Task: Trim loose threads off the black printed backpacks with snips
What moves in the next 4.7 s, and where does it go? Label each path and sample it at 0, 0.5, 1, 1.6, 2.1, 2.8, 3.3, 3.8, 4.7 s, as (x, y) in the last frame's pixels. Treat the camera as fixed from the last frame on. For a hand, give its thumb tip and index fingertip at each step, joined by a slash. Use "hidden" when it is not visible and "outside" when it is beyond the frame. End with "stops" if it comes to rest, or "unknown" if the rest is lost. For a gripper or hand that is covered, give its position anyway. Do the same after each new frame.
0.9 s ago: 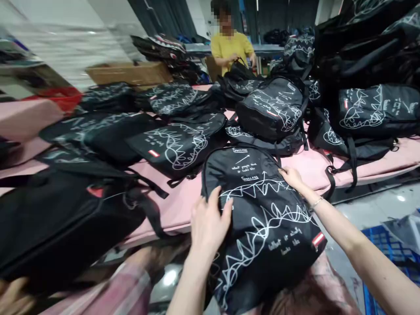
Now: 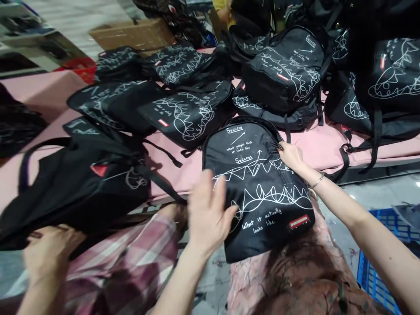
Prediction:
black backpack with white print: (255, 188) (245, 178) (245, 178) (245, 179) (243, 179) (246, 180) (245, 186) stops
thread snips with red ribbon: hidden (329, 196) (325, 223) (319, 219) (321, 220) (324, 208) (317, 213) (344, 206) (315, 205)
left hand: (231, 205)/(223, 181) (279, 210)/(282, 189) (308, 200)/(305, 203) (309, 197)/(307, 202) (311, 200)/(306, 204) (288, 194)/(287, 171) (288, 212)/(291, 205) (292, 220)/(289, 206) (299, 208)/(301, 208)
right hand: (279, 148)/(279, 147) (324, 193)/(322, 191) (324, 227)/(322, 223) (313, 220)/(313, 219) (314, 220)/(314, 218) (327, 212)/(322, 204) (316, 213)/(313, 210) (321, 191)/(325, 211) (318, 209)/(314, 203)

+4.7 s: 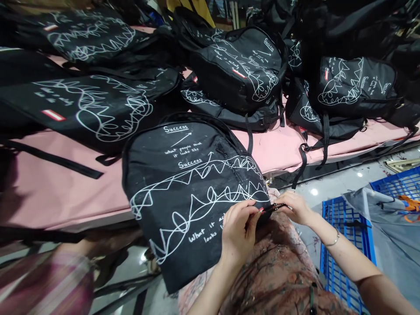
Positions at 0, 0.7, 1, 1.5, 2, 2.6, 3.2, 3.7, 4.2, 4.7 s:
black backpack with white print: (195, 197) (195, 196) (195, 197) (188, 199) (185, 201) (181, 201) stops
thread snips with red ribbon: (274, 207) (276, 207) (273, 208) (262, 217) (263, 222) (258, 235) (273, 209) (276, 200) (273, 200) (271, 200)
left hand: (256, 214)/(258, 214) (242, 225)/(239, 227) (239, 224)/(241, 229) (236, 226)/(239, 233) (232, 224)/(237, 232) (232, 226)/(237, 234) (243, 248)/(246, 252) (260, 274)/(272, 276) (263, 266)/(271, 269) (263, 265)/(269, 267)
right hand: (277, 211)/(274, 205) (280, 210)/(277, 205) (275, 212)/(272, 208) (264, 221)/(260, 216) (267, 227)/(263, 222) (257, 242)/(258, 235) (271, 217)/(272, 211) (277, 205)/(277, 202) (273, 205)/(274, 202) (270, 207)/(270, 205)

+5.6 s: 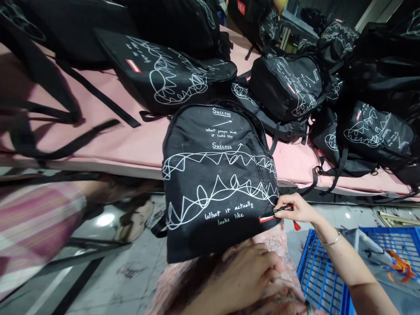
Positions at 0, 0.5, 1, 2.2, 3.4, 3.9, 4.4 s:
black backpack with white print: (220, 179) (220, 179) (220, 179) (218, 171) hidden hidden (256, 199)
left hand: (272, 275)/(275, 279) (271, 278)/(276, 280) (267, 274)/(271, 273) (236, 133)/(236, 136) unknown
right hand: (275, 216)/(277, 214) (276, 217)/(277, 213) (276, 210)/(276, 208) (248, 142)/(249, 143) unknown

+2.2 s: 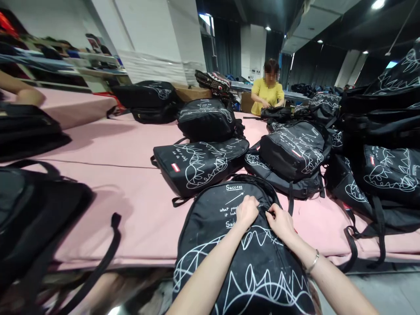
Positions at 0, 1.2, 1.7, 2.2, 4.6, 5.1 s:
black backpack with white print: (241, 258) hidden hidden outside outside (283, 300)

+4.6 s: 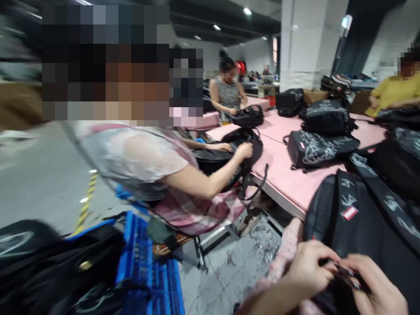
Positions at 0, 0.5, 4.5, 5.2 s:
black backpack with white print: (361, 236) (382, 247) (376, 242) (377, 246)
thread snips with red ribbon: hidden (352, 258) (339, 232) (333, 238)
left hand: (340, 269)/(344, 266) (332, 249)/(328, 251) (324, 244)/(321, 233) unknown

